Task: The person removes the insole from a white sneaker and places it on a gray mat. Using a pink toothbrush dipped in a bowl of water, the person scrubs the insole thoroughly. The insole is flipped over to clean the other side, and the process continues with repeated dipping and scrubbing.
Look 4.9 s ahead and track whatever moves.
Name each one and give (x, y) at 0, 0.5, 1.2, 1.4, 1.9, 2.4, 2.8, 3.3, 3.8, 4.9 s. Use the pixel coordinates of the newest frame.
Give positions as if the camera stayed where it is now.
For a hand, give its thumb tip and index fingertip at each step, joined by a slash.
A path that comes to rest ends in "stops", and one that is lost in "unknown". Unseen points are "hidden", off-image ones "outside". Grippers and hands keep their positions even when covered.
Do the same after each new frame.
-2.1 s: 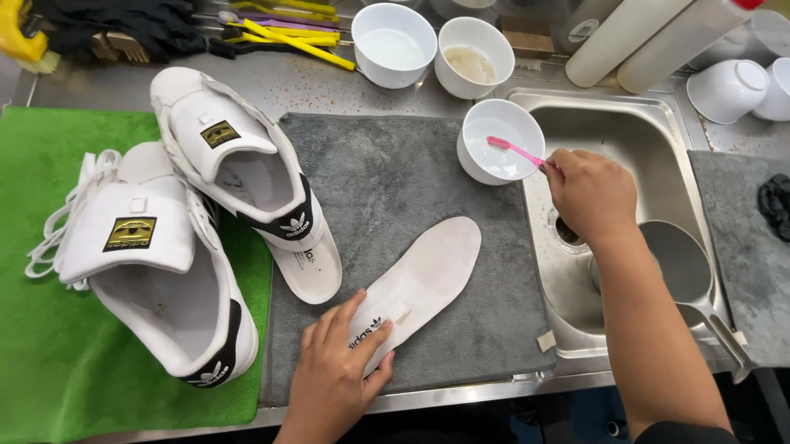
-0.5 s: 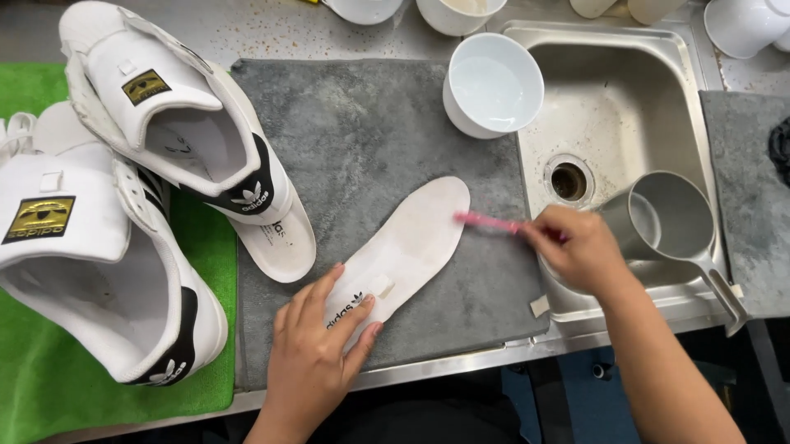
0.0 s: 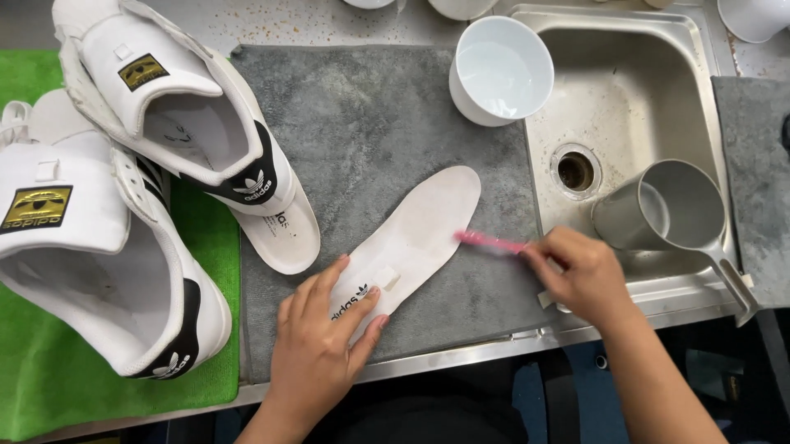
pink toothbrush: (509, 247) (506, 216) (457, 274) (493, 239) (492, 237) (506, 231) (529, 93) (570, 75) (553, 130) (428, 262)
left hand: (380, 321)/(376, 295) (381, 322)/(376, 297) (381, 320)/(374, 296) (380, 322)/(373, 297) (380, 326)/(373, 298) (369, 331)/(372, 299) (394, 319)/(384, 276) (388, 325)/(368, 287) (390, 338)/(371, 311) (383, 332)/(349, 305)
right hand: (521, 260)/(538, 269) (519, 229)/(527, 237) (484, 278)/(494, 285) (501, 266)/(511, 278) (502, 266)/(514, 279) (523, 250)/(532, 259) (554, 114)/(555, 122) (589, 117)/(576, 96) (568, 157)/(561, 138) (458, 272)/(462, 281)

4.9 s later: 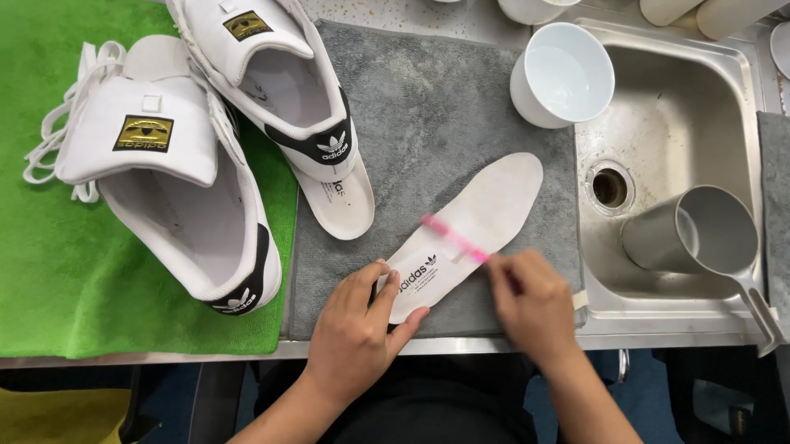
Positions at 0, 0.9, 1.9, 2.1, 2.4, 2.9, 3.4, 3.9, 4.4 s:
pink toothbrush: (469, 249) (516, 208) (469, 252) (526, 216) (554, 198) (587, 105) (626, 123) (483, 268) (467, 273)
right hand: (498, 261)/(501, 271) (521, 236)/(525, 251) (505, 262)/(508, 270) (536, 242)/(541, 255) (569, 214)/(571, 224) (609, 118)/(614, 135) (635, 166)/(628, 147) (510, 281)/(517, 289) (500, 279)/(503, 287)

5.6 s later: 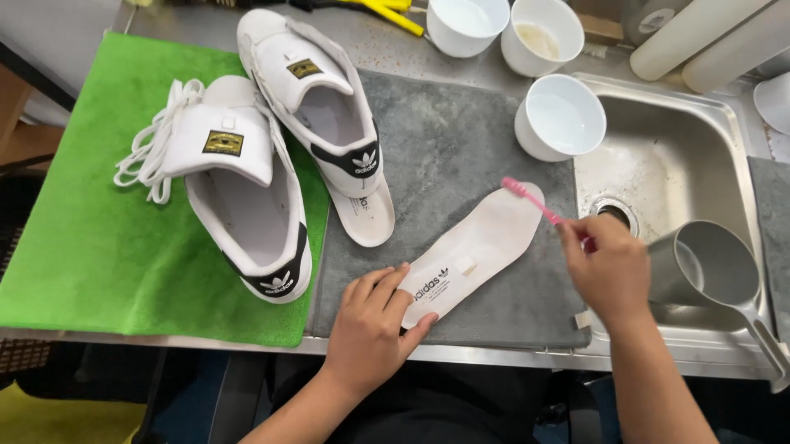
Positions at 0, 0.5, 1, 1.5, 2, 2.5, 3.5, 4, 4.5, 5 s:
pink toothbrush: (548, 213) (580, 140) (605, 156) (551, 258) (496, 312) (507, 311) (487, 292) (606, 140) (579, 138) (602, 167)
right hand: (561, 228)/(568, 241) (598, 151)/(606, 164) (616, 186)/(607, 171) (574, 269)/(570, 273) (523, 319)/(527, 324) (536, 321)/(540, 327) (516, 302)/(519, 305) (623, 162)/(626, 164) (602, 149)/(602, 166) (627, 194)/(618, 171)

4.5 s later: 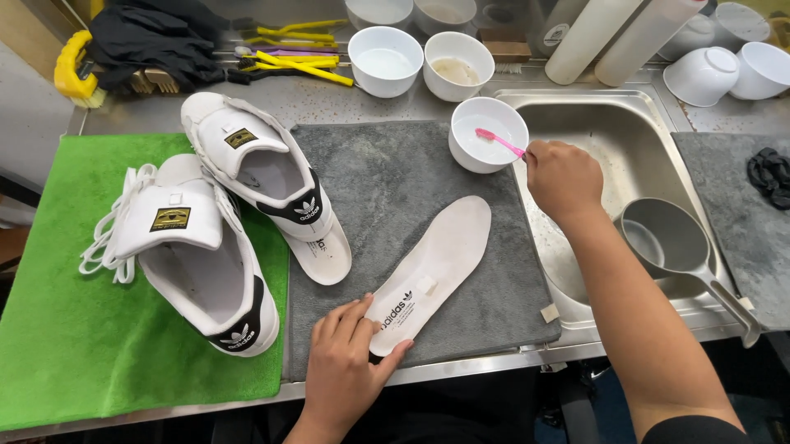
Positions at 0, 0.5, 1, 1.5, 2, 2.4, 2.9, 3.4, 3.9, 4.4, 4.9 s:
pink toothbrush: (511, 148) (533, 171) (468, 299) (472, 296) (484, 288) (497, 297) (512, 278) (481, 291) (466, 321) (515, 254) (469, 251)
right hand: (532, 154)/(538, 169) (560, 191)/(548, 172) (493, 301)/(499, 309) (497, 300)/(507, 310) (504, 297)/(510, 303) (511, 316)/(514, 322) (517, 305)/(523, 312) (506, 300)/(512, 307) (490, 326)/(496, 334) (520, 277)/(528, 289) (483, 262)/(491, 270)

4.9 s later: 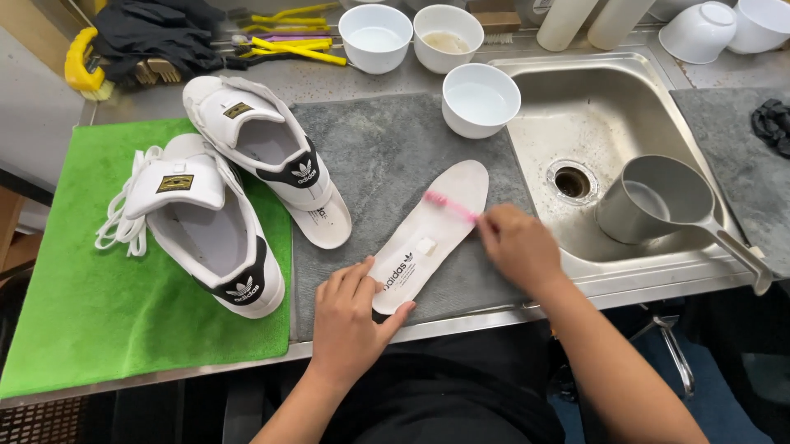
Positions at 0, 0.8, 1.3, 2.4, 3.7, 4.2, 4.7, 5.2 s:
pink toothbrush: (467, 213) (651, 198) (598, 179) (519, 126) (472, 276) (470, 271) (508, 108) (522, 96)
white Adidas insole: (430, 238) (411, 193) (425, 257) (392, 269) (393, 273) (392, 273) (389, 267) (380, 277)
left hand: (411, 305)/(378, 295) (381, 173)/(339, 106) (463, 242)/(411, 155) (418, 297)/(412, 227) (414, 296)/(385, 233) (413, 297)/(381, 234) (407, 293)/(379, 231) (411, 299)/(377, 232)
right hand: (480, 223)/(489, 232) (662, 221)/(655, 232) (611, 199)/(609, 189) (543, 135)/(535, 127) (501, 272)/(509, 279) (496, 267)/(504, 275) (529, 116)/(530, 124) (540, 112)/(533, 109)

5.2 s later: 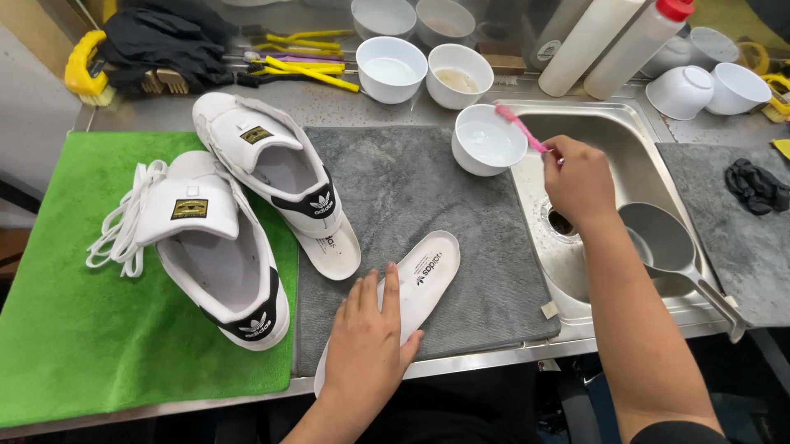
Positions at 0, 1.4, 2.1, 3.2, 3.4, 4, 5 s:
pink toothbrush: (533, 141) (495, 269) (504, 254) (528, 189) (532, 145) (542, 131) (490, 256)
left hand: (419, 334)/(391, 266) (412, 337)/(379, 277) stops
right hand: (549, 158)/(542, 154) (516, 264)/(519, 270) (517, 264)/(531, 271) (546, 203)/(548, 206) (551, 157)/(550, 159) (559, 154)/(550, 146) (501, 277)/(507, 284)

